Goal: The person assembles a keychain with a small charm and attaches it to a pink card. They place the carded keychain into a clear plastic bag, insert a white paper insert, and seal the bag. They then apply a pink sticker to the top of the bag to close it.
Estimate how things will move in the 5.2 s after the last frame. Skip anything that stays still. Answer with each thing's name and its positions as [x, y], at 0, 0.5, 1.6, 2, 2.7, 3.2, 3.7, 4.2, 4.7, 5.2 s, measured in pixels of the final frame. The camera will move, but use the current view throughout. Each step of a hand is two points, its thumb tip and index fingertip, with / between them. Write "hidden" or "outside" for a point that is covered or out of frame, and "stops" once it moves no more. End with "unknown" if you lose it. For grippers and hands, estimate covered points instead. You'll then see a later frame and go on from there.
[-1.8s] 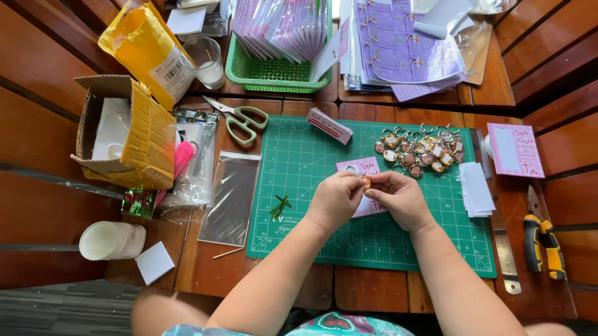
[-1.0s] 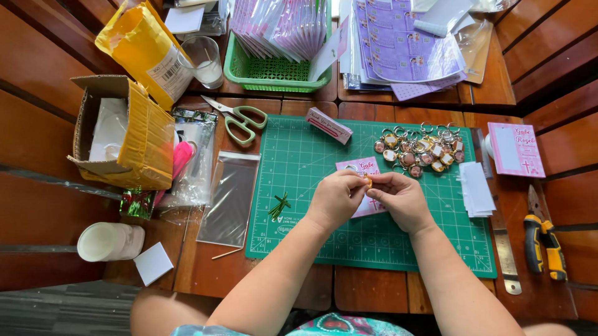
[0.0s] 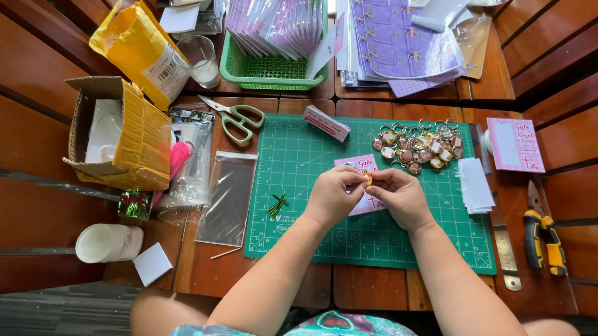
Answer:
left hand: [364, 183]/[367, 180] [365, 182]/[366, 177] [366, 184]/[368, 180] [367, 184]/[368, 181] [365, 183]/[368, 180] [366, 185]/[366, 185] [362, 184]/[361, 185] [174, 131]/[177, 133] [80, 125]/[78, 126] [346, 178]/[337, 183]

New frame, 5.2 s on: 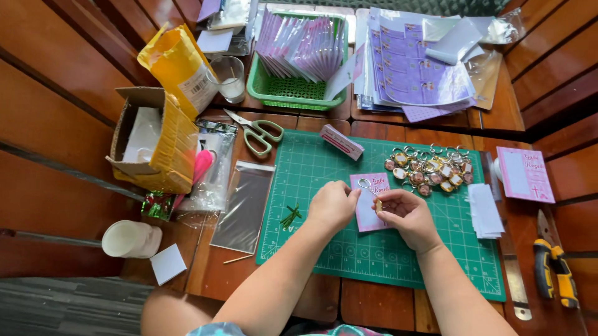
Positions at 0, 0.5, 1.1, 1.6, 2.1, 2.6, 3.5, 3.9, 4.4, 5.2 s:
gold charm keychain: [374, 198] [368, 195] [365, 198] [366, 197] [366, 197] [360, 185] [371, 179] [375, 175] [379, 176] [390, 176]
pink printed card: [372, 202] [373, 193] [372, 195] [373, 194] [374, 195] [369, 182] [381, 175] [382, 168] [387, 171] [399, 172]
left hand: [359, 194]/[349, 199] [354, 183]/[355, 186] [357, 185]/[358, 178] [356, 185]/[359, 176] [356, 185]/[360, 178] [347, 175]/[350, 168] [371, 180]/[375, 174] [387, 184]/[385, 179] [392, 190]/[387, 188] [249, 184]/[235, 179]
right hand: [376, 215]/[380, 197] [367, 218]/[368, 203] [367, 218]/[363, 205] [366, 218]/[364, 205] [366, 219]/[362, 204] [415, 190]/[440, 177] [376, 190]/[379, 186] [388, 189]/[392, 183] [393, 189]/[396, 185] [401, 191]/[405, 180]

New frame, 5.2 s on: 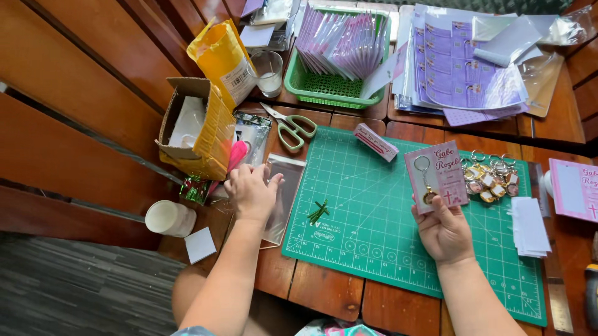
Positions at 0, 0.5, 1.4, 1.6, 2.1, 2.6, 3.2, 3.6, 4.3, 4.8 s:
gold charm keychain: [426, 181] [426, 183] [423, 186] [442, 182] [443, 195] [444, 201] stops
pink printed card: [436, 177] [435, 178] [432, 179] [451, 173] [448, 185] [444, 192] [441, 193] stops
clear plastic bag: [278, 202] [279, 197] [356, 187] [381, 199] [388, 206] [389, 207] [386, 204] stops
left hand: [281, 177]/[267, 172] [279, 176]/[275, 176] [351, 171]/[347, 166] [381, 181]/[378, 175] [397, 186]/[397, 181] [399, 185]/[397, 181] [397, 181]/[393, 180] [395, 177]/[391, 179] stops
right hand: [437, 197]/[442, 186] [437, 198]/[442, 189] [438, 194]/[448, 182] [462, 190]/[479, 170] [467, 198]/[483, 171] [465, 204]/[477, 171] [464, 204]/[476, 173] [463, 203]/[476, 173] [461, 203]/[472, 171] [459, 201]/[469, 171]

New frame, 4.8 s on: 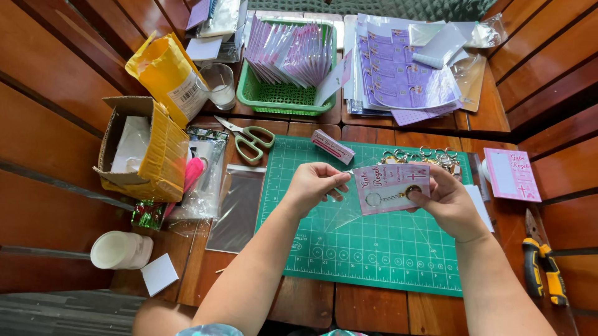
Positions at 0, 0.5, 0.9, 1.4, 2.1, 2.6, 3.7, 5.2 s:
gold charm keychain: [394, 197] [393, 199] [385, 202] [378, 196] [369, 213] [373, 211] hidden hidden
pink printed card: [392, 189] [390, 191] [381, 194] [375, 188] [365, 206] [372, 203] [374, 217] [369, 197]
clear plastic bag: [340, 206] [338, 210] [346, 212] [365, 201] [363, 208] [368, 206] [373, 221] [368, 201]
left hand: [350, 176]/[345, 178] [351, 184]/[349, 182] [358, 197]/[356, 192] [377, 203]/[372, 191] [382, 202]/[380, 191] [378, 194]/[371, 196] [369, 180]/[383, 196] [380, 185]/[373, 177]
right hand: [410, 196]/[415, 168] [408, 197]/[411, 169] [395, 199]/[391, 163] [393, 184]/[389, 157] [387, 196]/[382, 189] [394, 195]/[390, 187] [388, 184]/[390, 171] [375, 168]/[373, 167]

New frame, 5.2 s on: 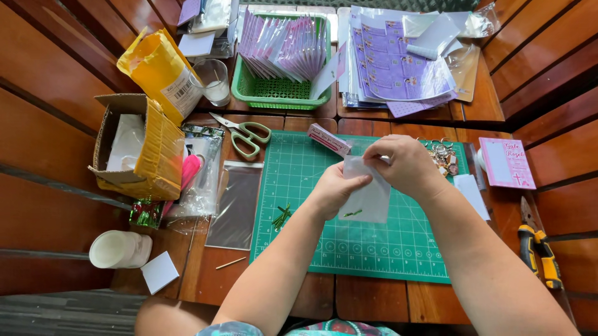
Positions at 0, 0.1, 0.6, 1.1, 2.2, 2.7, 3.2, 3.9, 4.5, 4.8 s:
pink printed card: [365, 189] [364, 190] [362, 189] [361, 191] [358, 196] [357, 196] [355, 198] [355, 193] [365, 209] [358, 210]
clear plastic bag: [364, 194] [364, 194] [361, 194] [360, 196] [357, 201] [356, 201] [354, 203] [355, 197] [364, 211] [358, 213]
left hand: [376, 177]/[369, 169] [374, 176]/[367, 169] [374, 177]/[366, 168] [371, 177]/[366, 167] [368, 176]/[364, 163] [368, 175]/[364, 163] [368, 175]/[362, 164] [351, 158]/[359, 156] [352, 172]/[357, 169] [353, 175]/[362, 165]
right hand: [371, 160]/[368, 159] [370, 161]/[368, 160] [369, 158]/[364, 159] [365, 162]/[362, 160] [360, 167]/[363, 162] [360, 166]/[356, 163] [356, 171]/[357, 168] [370, 158]/[374, 144] [376, 175]/[376, 171] [379, 174]/[388, 155]

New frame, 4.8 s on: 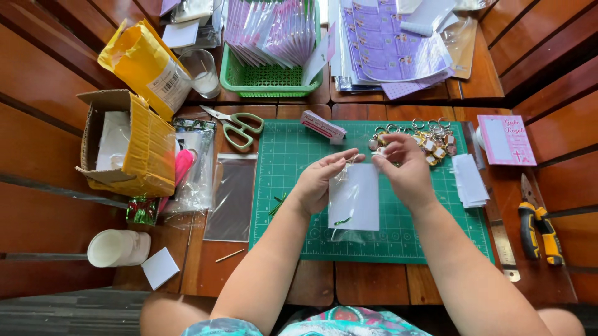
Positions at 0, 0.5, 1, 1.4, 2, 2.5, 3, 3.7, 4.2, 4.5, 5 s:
thin adhesive liner strip: hidden [354, 146] [356, 147] [356, 147] [364, 152] [401, 119] [479, 163] [486, 176] [493, 186] stops
left hand: [348, 161]/[356, 150] [356, 165]/[361, 151] [356, 167]/[367, 151] [357, 167]/[366, 151] [358, 168]/[371, 154] [356, 171]/[366, 151] [339, 161]/[345, 145] [340, 160]/[345, 144] [352, 162]/[356, 150] [340, 157]/[349, 152] [340, 163]/[342, 160]
right hand: [374, 158]/[383, 138] [361, 152]/[361, 148] [366, 147]/[371, 145] [365, 149]/[366, 148] [373, 150]/[373, 151] [409, 120]/[408, 123] [484, 169]/[485, 166] [486, 172]/[514, 146] [371, 158]/[370, 154] [368, 154]/[367, 152] [368, 162]/[370, 159]

